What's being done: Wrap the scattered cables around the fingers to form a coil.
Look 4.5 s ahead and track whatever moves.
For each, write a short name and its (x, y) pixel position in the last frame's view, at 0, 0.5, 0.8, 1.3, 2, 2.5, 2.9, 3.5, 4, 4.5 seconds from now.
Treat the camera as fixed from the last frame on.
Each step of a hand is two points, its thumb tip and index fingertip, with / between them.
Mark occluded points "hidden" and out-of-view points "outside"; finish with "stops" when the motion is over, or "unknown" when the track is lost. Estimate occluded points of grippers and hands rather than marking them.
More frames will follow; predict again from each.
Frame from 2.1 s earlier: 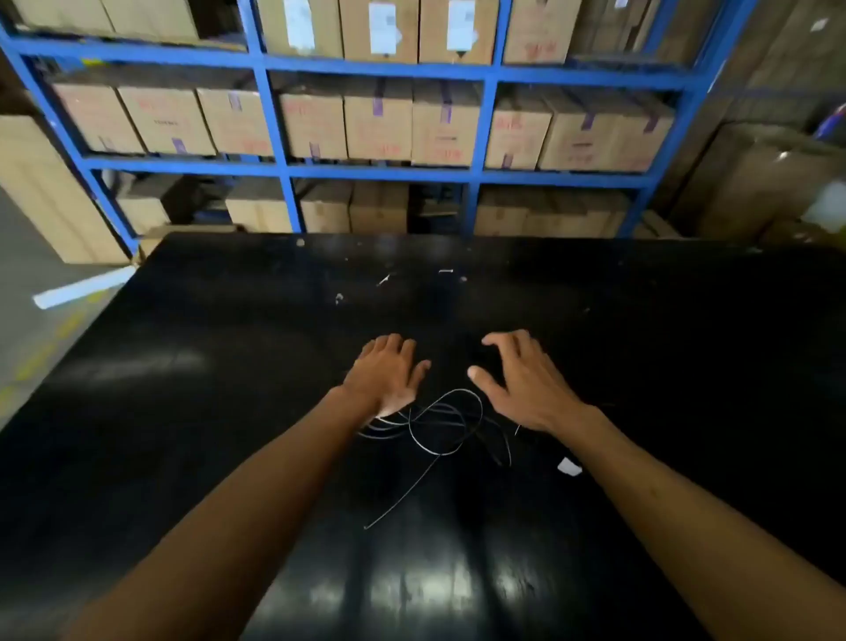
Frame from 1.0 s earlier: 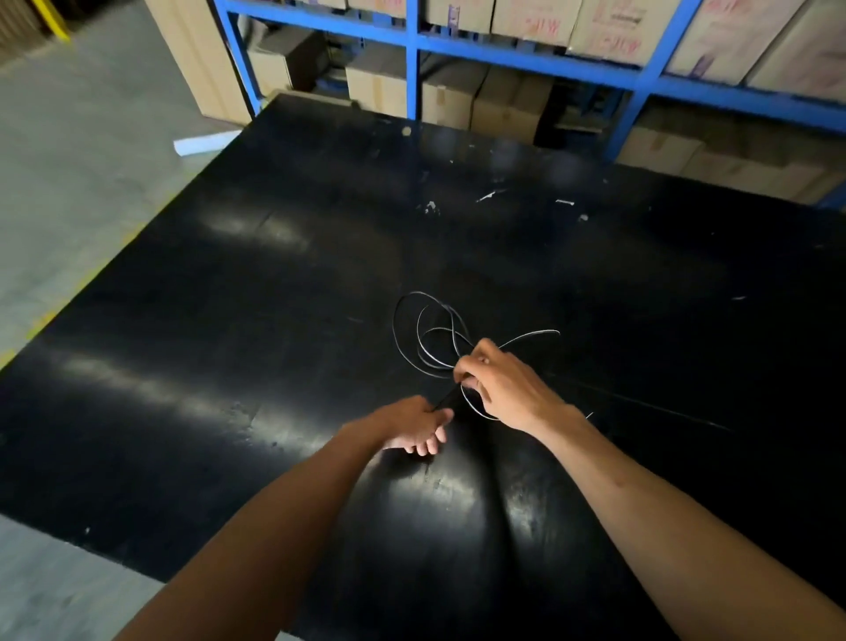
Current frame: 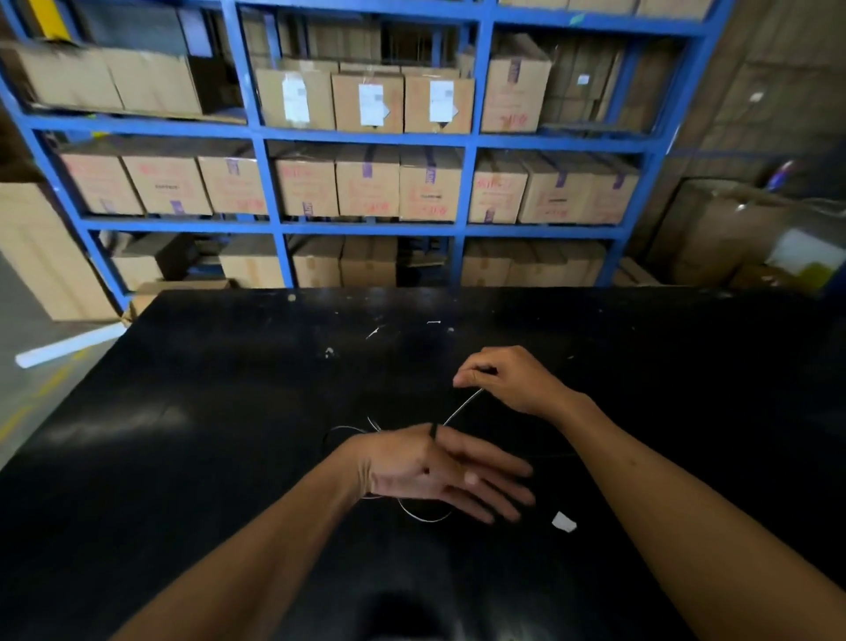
thin black cable: (423, 456) (392, 464) (392, 459) (391, 467) (424, 455) (415, 437) (443, 372) (392, 315) (445, 348) (390, 258)
left hand: (475, 478)/(516, 464) (370, 288)/(395, 263) (364, 291)/(395, 269) (385, 315)/(403, 294) (386, 246)/(429, 217) (337, 245)/(366, 238) (435, 330)/(479, 324) (347, 220)/(380, 216) (438, 307)/(476, 305) (357, 199)/(393, 190)
right hand: (456, 380)/(453, 382) (457, 392)/(454, 413) (472, 366)/(479, 383) (458, 340)/(465, 342) (448, 342)/(441, 370) (439, 345)/(452, 366) (472, 248)/(468, 243) (445, 350)/(427, 345) (465, 260)/(463, 253) (437, 342)/(419, 334)

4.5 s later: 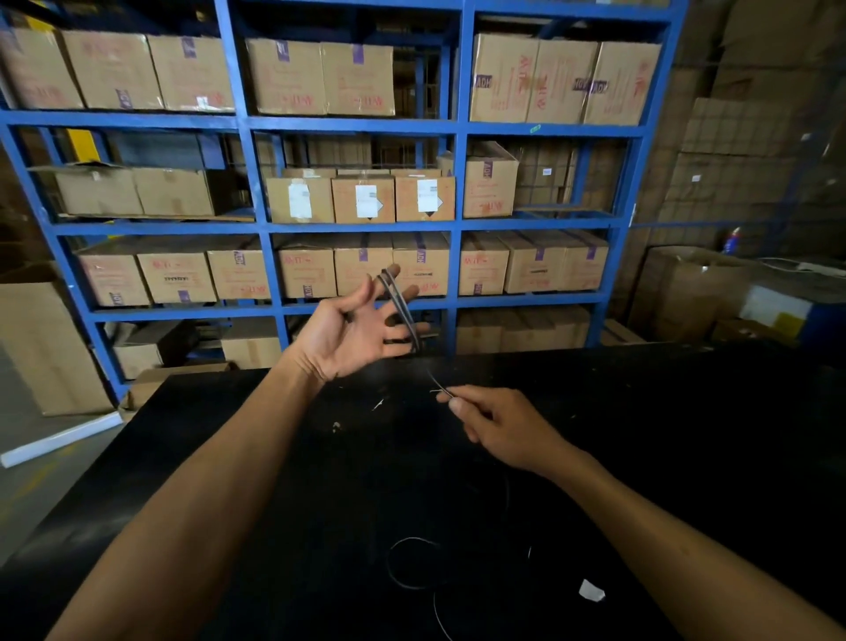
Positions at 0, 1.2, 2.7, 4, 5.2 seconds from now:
thin black cable: (410, 330) (402, 332) (410, 395) (428, 413) (435, 405)
left hand: (379, 285)/(406, 275) (376, 289)/(400, 285) (404, 370)/(424, 381) (423, 381)/(446, 396) (423, 371)/(459, 370)
right hand: (453, 402)/(435, 396) (442, 415)/(432, 423) (460, 348)/(458, 348) (442, 307)/(443, 301) (441, 331)/(442, 327)

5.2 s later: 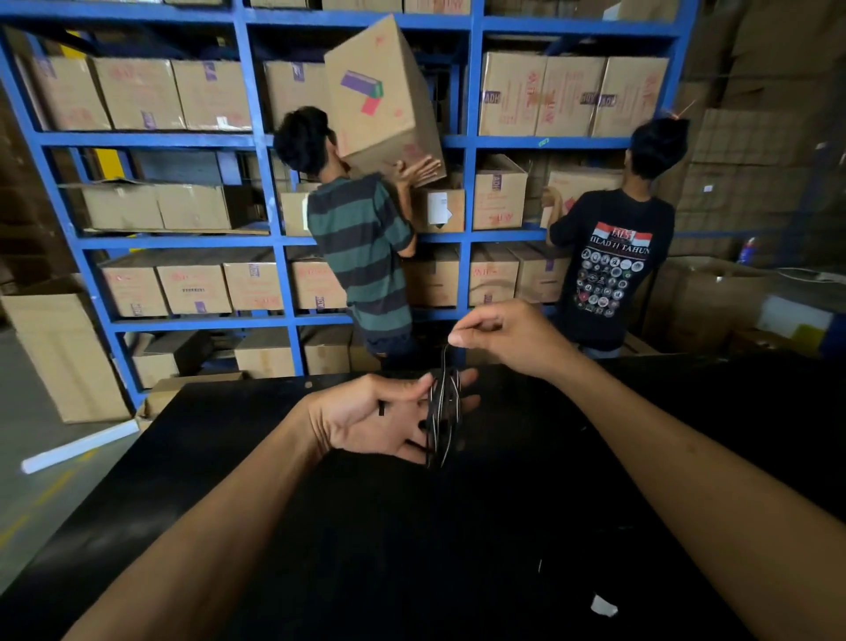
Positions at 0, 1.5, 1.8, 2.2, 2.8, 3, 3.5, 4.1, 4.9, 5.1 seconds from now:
thin black cable: (443, 412) (391, 324) (401, 343) (416, 354) (419, 354) (410, 358) (396, 368) (443, 365) (453, 389) (455, 403)
left hand: (431, 379)/(467, 378) (374, 297)/(412, 288) (380, 315)/(409, 308) (391, 324)/(419, 315) (399, 330)/(435, 334) (399, 325)/(434, 342) (399, 326)/(428, 359) (416, 327)/(452, 358) (426, 370)/(439, 355) (434, 395)/(457, 376)
right hand: (449, 340)/(450, 336) (427, 381)/(417, 386) (434, 388)/(428, 382) (441, 376)/(438, 356) (419, 372)/(436, 343) (414, 378)/(419, 349) (403, 383)/(397, 371) (450, 372)/(457, 392) (471, 370)/(481, 394) (472, 373)/(484, 397)

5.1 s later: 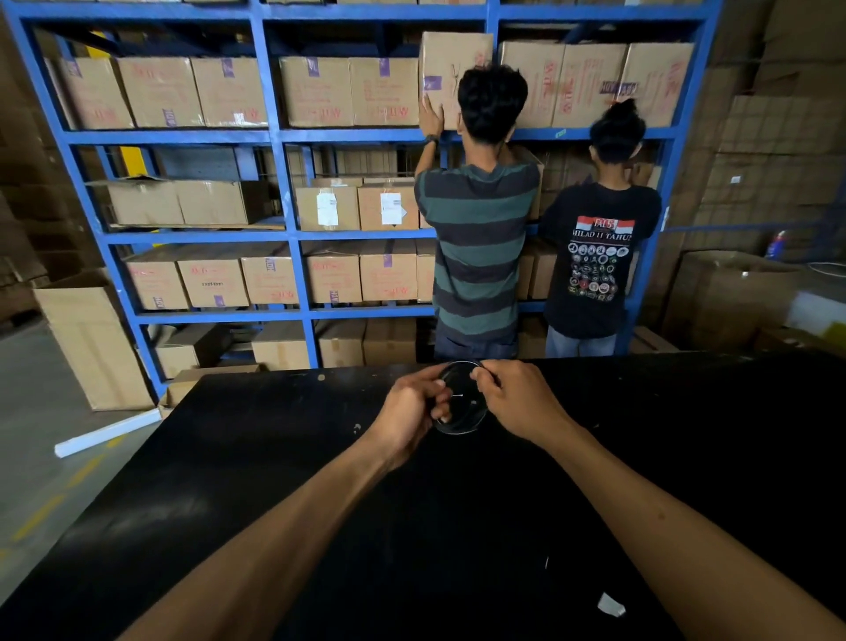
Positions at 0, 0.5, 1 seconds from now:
thin black cable: (459, 398) (463, 426) (466, 426)
left hand: (438, 389)/(462, 372) (460, 400)/(465, 382) (456, 406)/(472, 383)
right hand: (477, 368)/(489, 392) (471, 398)/(473, 401) (474, 397)/(476, 407)

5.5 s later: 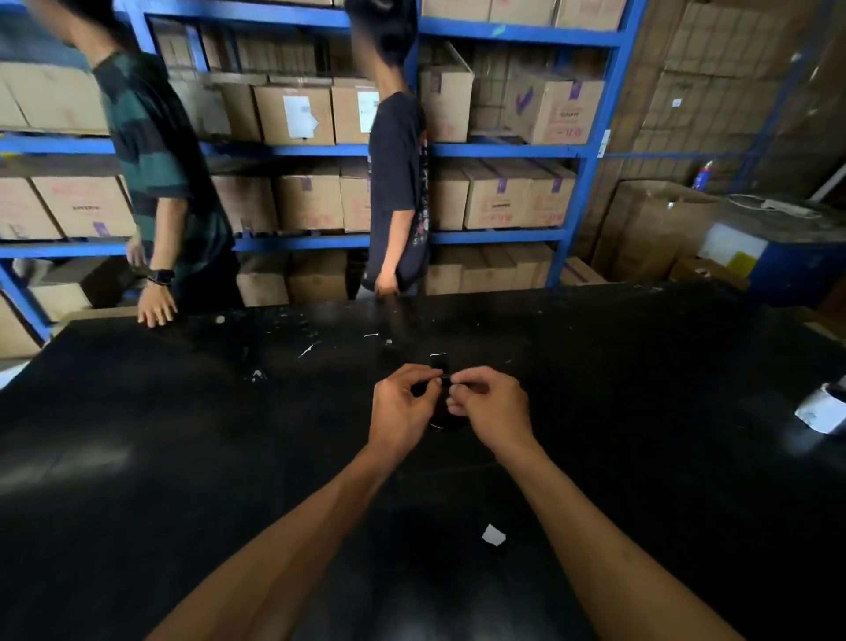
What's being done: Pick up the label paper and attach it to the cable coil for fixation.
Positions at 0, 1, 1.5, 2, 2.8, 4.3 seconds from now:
thin black cable: (443, 399) (438, 417) (440, 401) (446, 392) (417, 486) (437, 454)
white label paper: (493, 535) (493, 535) (493, 535) (493, 535) (492, 531) (454, 440)
black label paper with white edge: (440, 366) (450, 390) (479, 385) (484, 410) (441, 502) hidden
left hand: (432, 380)/(439, 372) (443, 401)/(449, 392) (422, 401)/(430, 375) (420, 381)/(421, 365) (407, 466)/(407, 461) (442, 452)/(449, 445)
right hand: (457, 387)/(456, 371) (456, 388)/(446, 376) (482, 387)/(476, 381) (486, 408)/(483, 396) (489, 520)/(498, 509) (457, 445)/(455, 432)

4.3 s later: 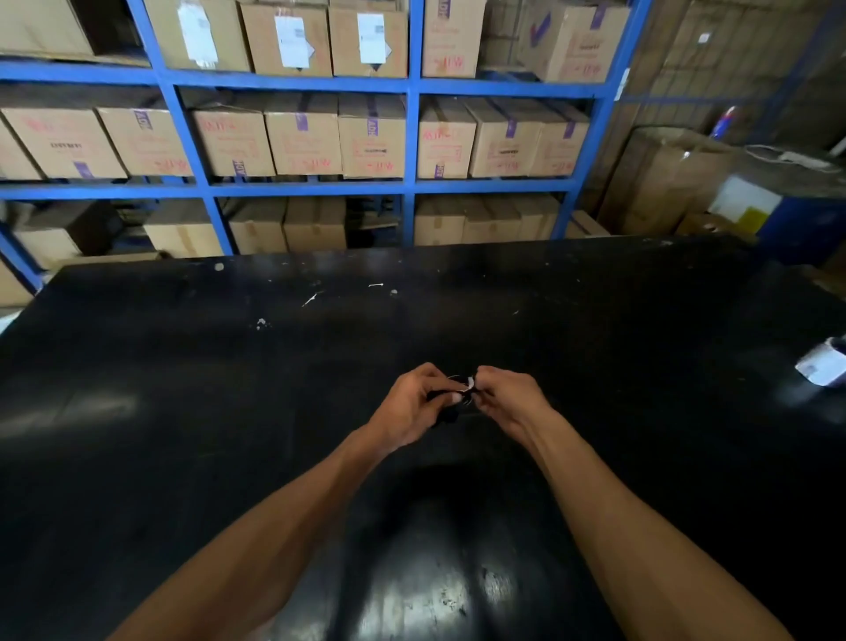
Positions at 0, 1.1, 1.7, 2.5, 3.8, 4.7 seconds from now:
thin black cable: (452, 398) (426, 385) (435, 368) (466, 348) (464, 368) (458, 374)
white label paper: (469, 385) (440, 357) (458, 349) hidden (480, 344) (499, 373)
black label paper with white edge: hidden (435, 404) (443, 394) hidden (449, 386) (430, 402)
left hand: (458, 396)/(464, 389) (430, 368)/(433, 364) (424, 354)/(427, 315) (453, 338)/(454, 320) (457, 365)/(468, 354) (440, 389)/(449, 369)
right hand: (471, 389)/(470, 377) (458, 361)/(458, 362) (460, 363)/(465, 361) (458, 354)/(456, 359) (477, 352)/(482, 346) (494, 368)/(497, 347)

